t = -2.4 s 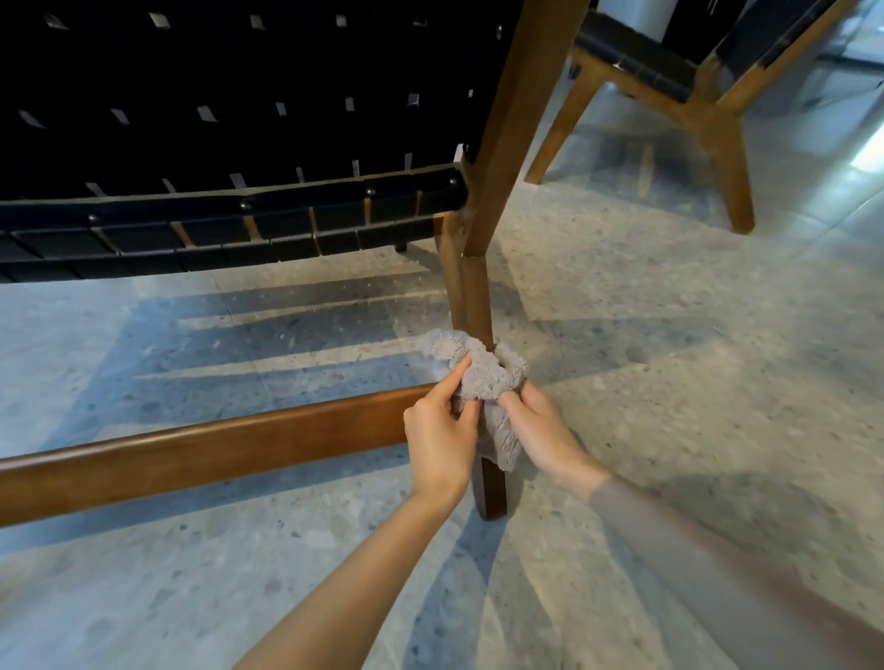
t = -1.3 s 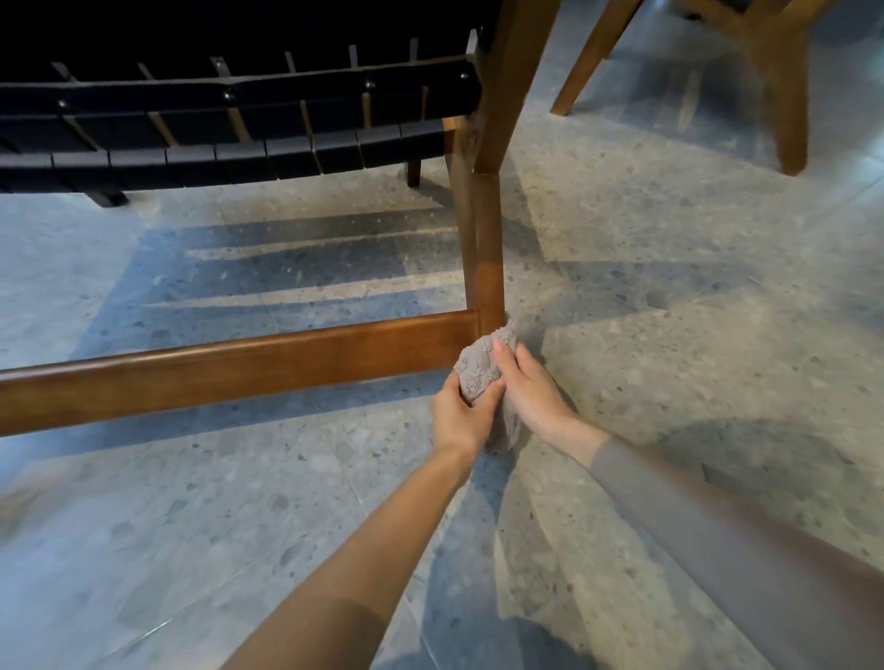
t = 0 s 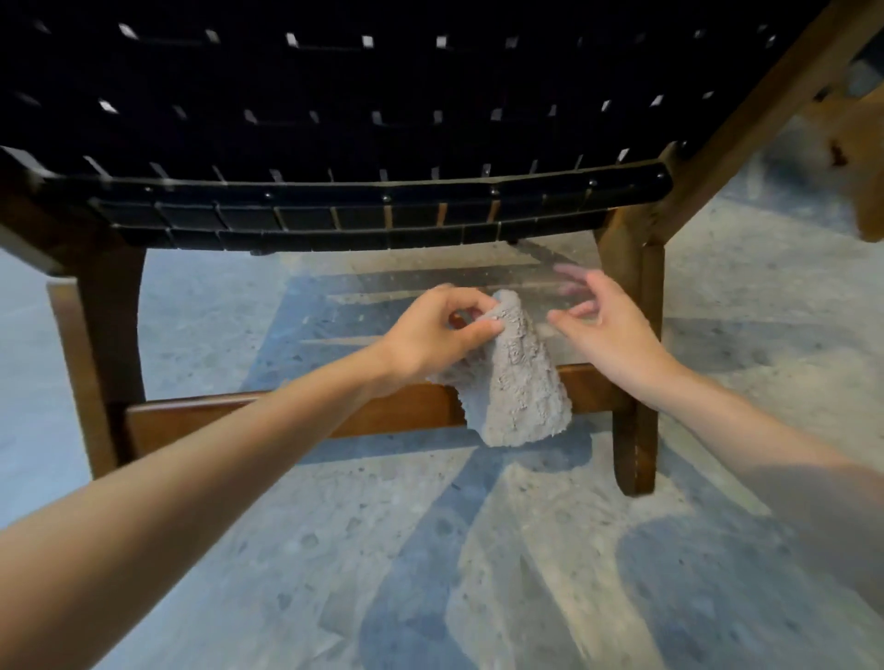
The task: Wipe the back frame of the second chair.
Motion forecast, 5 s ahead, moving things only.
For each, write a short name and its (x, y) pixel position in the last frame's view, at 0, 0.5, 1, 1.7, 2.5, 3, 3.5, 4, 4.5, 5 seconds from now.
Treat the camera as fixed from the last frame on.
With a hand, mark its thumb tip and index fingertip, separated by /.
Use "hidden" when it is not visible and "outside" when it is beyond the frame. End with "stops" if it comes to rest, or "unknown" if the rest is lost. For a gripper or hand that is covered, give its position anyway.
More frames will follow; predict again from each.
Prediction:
grey fluffy cleaning cloth: (512, 373) (451, 360) (566, 268) (515, 262) (289, 269) (149, 276) (122, 278) (39, 201) (77, 208) (350, 218)
left hand: (502, 320)/(508, 325) (408, 286)/(425, 270) (417, 335)/(424, 315) (400, 351)/(411, 345) (224, 378)/(234, 377) (163, 395)/(161, 388) (156, 392)/(162, 378) (169, 392)/(163, 382) (208, 381)/(214, 369) (351, 356)/(360, 344)
right hand: (547, 308)/(544, 269) (451, 330)/(451, 315) (584, 252)/(612, 232) (511, 257)/(532, 225) (279, 281)/(288, 232) (164, 284)/(145, 233) (153, 284)/(130, 240) (80, 202)/(8, 158) (79, 217)/(23, 158) (397, 240)/(340, 179)

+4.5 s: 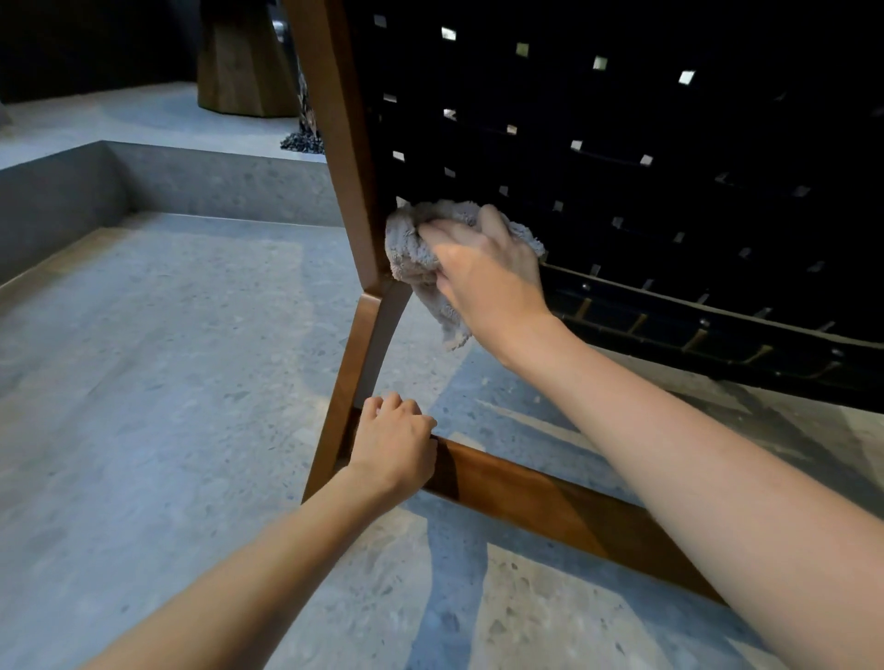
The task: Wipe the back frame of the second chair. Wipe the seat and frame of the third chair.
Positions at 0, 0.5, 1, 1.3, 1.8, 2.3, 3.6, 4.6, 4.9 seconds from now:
grey fluffy cleaning cloth: (435, 256) (659, 330) outside outside (567, 470) (396, 406) hidden outside outside
left hand: (440, 422)/(439, 410) (582, 456)/(584, 443) (739, 517)/(734, 516) (692, 475)/(687, 449) (557, 469)/(563, 440) (388, 416)/(394, 381) unknown
right hand: (436, 263)/(420, 212) (699, 365)/(672, 294) outside outside/(867, 374) (578, 462)/(593, 427) (412, 399)/(423, 345) unknown

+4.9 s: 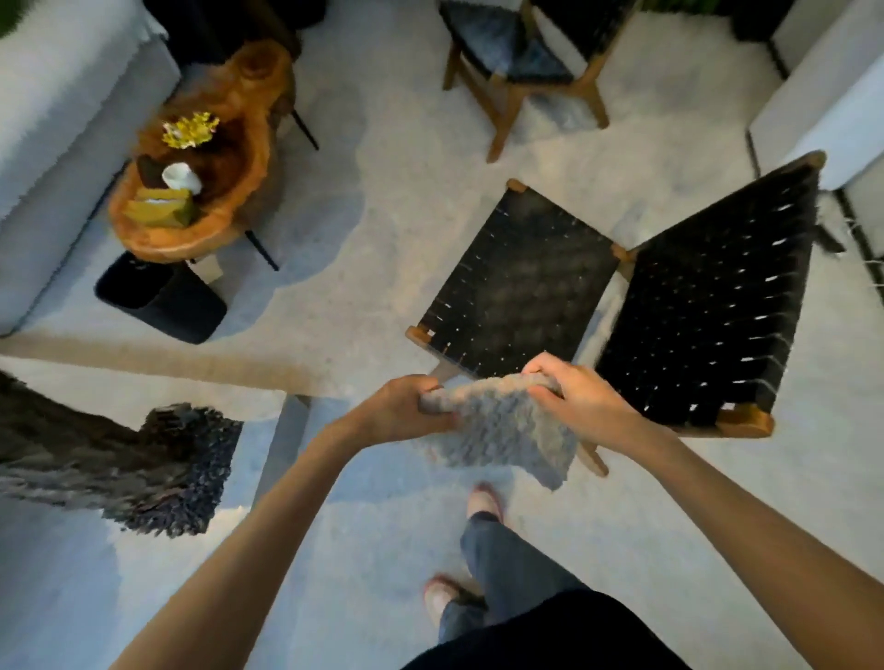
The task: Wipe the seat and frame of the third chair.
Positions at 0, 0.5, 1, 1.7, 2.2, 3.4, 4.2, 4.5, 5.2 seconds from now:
grey fluffy cleaning cloth: (500, 426) (529, 317) (523, 325) (529, 371) (563, 395) (707, 431) (565, 435) (562, 427) (541, 427)
left hand: (462, 416)/(444, 409) (511, 285)/(504, 280) (517, 283)/(518, 282) (528, 355)/(533, 355) (563, 395)/(570, 402) (621, 420)/(654, 411) (519, 413)/(537, 396) stops
right hand: (524, 382)/(522, 382) (573, 323)/(586, 331) (563, 331)/(564, 338) (551, 365)/(550, 371) (577, 398)/(581, 397) (689, 426)/(718, 419) (551, 423)/(571, 422) (546, 424)/(559, 413) (536, 429)/(548, 412)

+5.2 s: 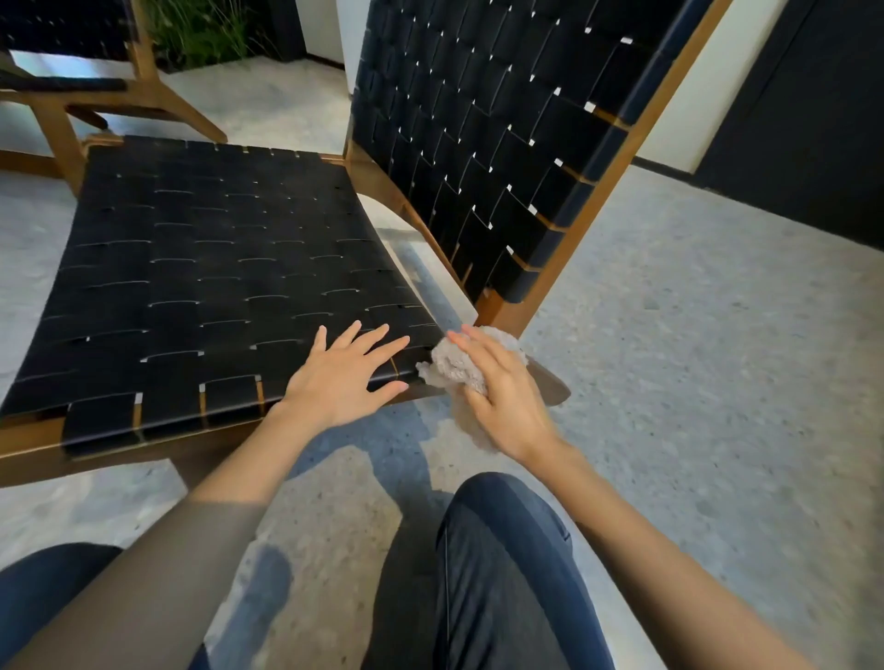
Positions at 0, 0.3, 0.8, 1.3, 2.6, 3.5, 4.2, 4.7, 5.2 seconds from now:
grey fluffy cleaning cloth: (467, 365) (468, 375) (459, 392) (379, 419) (91, 457) (409, 400) (223, 470) (206, 468) (218, 469)
left hand: (405, 378)/(408, 330) (404, 381)/(408, 330) (452, 384)/(457, 364) (382, 394)/(360, 422) (74, 402)/outside (387, 396)/(376, 375) (153, 455)/(145, 464) (178, 455)/(135, 451) (202, 475)/(174, 440)
right hand: (464, 376)/(452, 328) (446, 388)/(444, 337) (423, 405)/(470, 360) (370, 411)/(374, 392) (173, 382)/(176, 379) (464, 354)/(462, 358) (289, 430)/(293, 436) (243, 449)/(265, 434) (244, 458)/(242, 485)

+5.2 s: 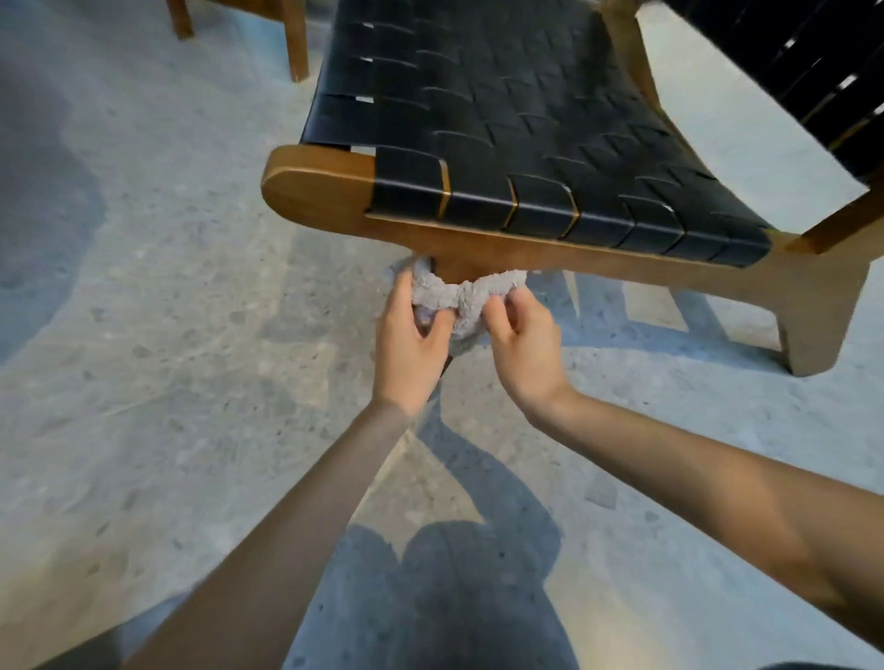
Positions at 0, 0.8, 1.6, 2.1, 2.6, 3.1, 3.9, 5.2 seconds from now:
grey fluffy cleaning cloth: (466, 300) (417, 392) (668, 366) (821, 280) (814, 307) (815, 358) (867, 295) outside
left hand: (444, 303)/(426, 252) (402, 401)/(394, 366) (638, 342)/(606, 329) (819, 269)/(709, 282) (813, 305)/(782, 306) (827, 361)/(819, 351) outside/(848, 274) unknown
right hand: (493, 297)/(494, 324) (424, 392)/(423, 362) (711, 337)/(740, 323) (863, 261)/outside (852, 298)/(850, 259) (847, 349)/(810, 341) outside unknown

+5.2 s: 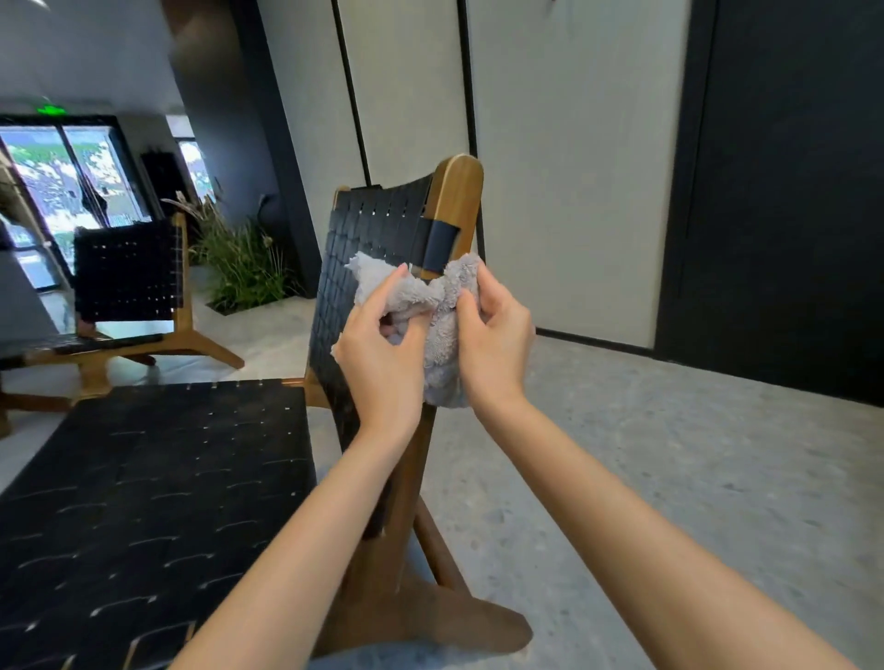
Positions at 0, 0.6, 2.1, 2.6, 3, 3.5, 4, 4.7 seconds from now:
grey fluffy cleaning cloth: (431, 315) (424, 368) (191, 634) outside outside outside outside outside
left hand: (425, 309)/(403, 265) (411, 346)/(399, 306) (161, 610)/(161, 595) outside unknown
right hand: (464, 291)/(474, 256) (455, 337)/(460, 301) (208, 592)/(208, 584) outside outside outside outside outside

